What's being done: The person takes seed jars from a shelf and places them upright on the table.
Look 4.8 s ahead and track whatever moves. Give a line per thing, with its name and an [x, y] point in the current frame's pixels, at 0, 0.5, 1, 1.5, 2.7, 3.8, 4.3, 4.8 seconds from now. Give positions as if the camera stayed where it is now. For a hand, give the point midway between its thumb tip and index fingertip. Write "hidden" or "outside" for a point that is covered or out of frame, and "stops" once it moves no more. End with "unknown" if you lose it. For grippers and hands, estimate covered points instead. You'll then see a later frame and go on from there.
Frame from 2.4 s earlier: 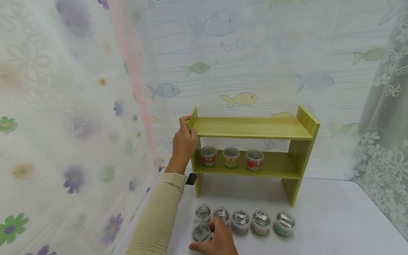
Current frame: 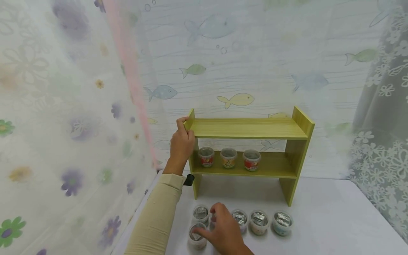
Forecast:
right hand: [200, 220] [216, 200] [228, 189] [242, 176] [254, 154] [247, 156] stops

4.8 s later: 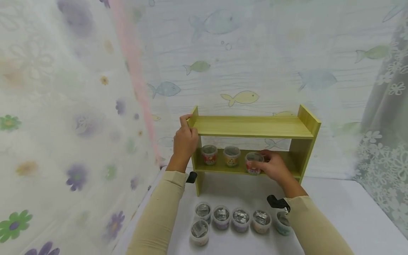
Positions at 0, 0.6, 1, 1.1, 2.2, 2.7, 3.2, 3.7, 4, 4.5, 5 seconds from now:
seed jar with red label: [254, 163] [254, 166] [253, 170] [253, 172] [241, 192] [236, 202] [230, 210] [223, 218] [222, 224] [221, 231] [220, 235]
right hand: [250, 157] [250, 162] [250, 167] [250, 168] [237, 189] [231, 200] [225, 207] [220, 218] [218, 224] [216, 231] [215, 234]

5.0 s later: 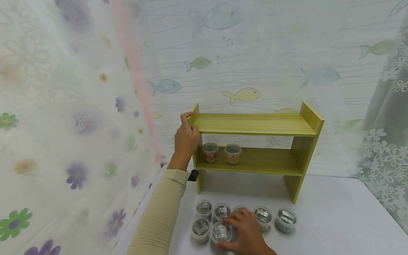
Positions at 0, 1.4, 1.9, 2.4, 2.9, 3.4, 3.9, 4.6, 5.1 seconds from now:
right hand: [216, 233] [218, 229] [218, 215] [223, 196] [232, 173] [235, 154] [231, 147] stops

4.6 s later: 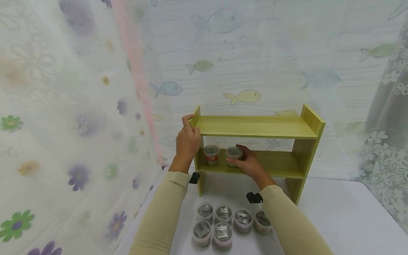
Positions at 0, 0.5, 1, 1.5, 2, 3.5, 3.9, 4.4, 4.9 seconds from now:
seed jar with yellow label: [234, 156] [234, 156] [235, 157] [236, 157] [237, 160] [245, 173] [248, 180] [251, 193] [251, 209]
right hand: [231, 151] [230, 151] [231, 151] [230, 152] [232, 156] [238, 170] [242, 177] [246, 190] [246, 206]

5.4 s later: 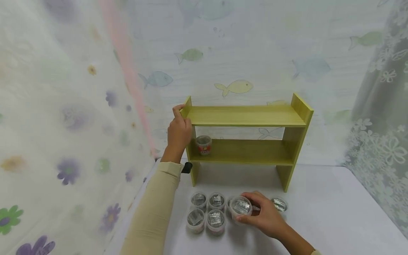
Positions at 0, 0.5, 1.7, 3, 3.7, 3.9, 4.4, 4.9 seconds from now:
seed jar with yellow label: [241, 209] [239, 216] [238, 224] stops
right hand: [237, 207] [235, 215] [232, 222] [232, 221] [229, 205] [225, 195] [217, 172] [211, 150]

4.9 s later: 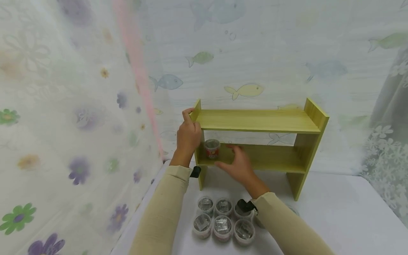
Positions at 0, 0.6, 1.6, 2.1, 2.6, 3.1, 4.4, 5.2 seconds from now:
seed jar with red label: [212, 149] [212, 149] [212, 149] [212, 149] [215, 151] [223, 155] [248, 169] [266, 205]
right hand: [219, 154] [217, 147] [213, 146] [211, 144] [213, 147] [219, 153] [246, 167] [264, 201]

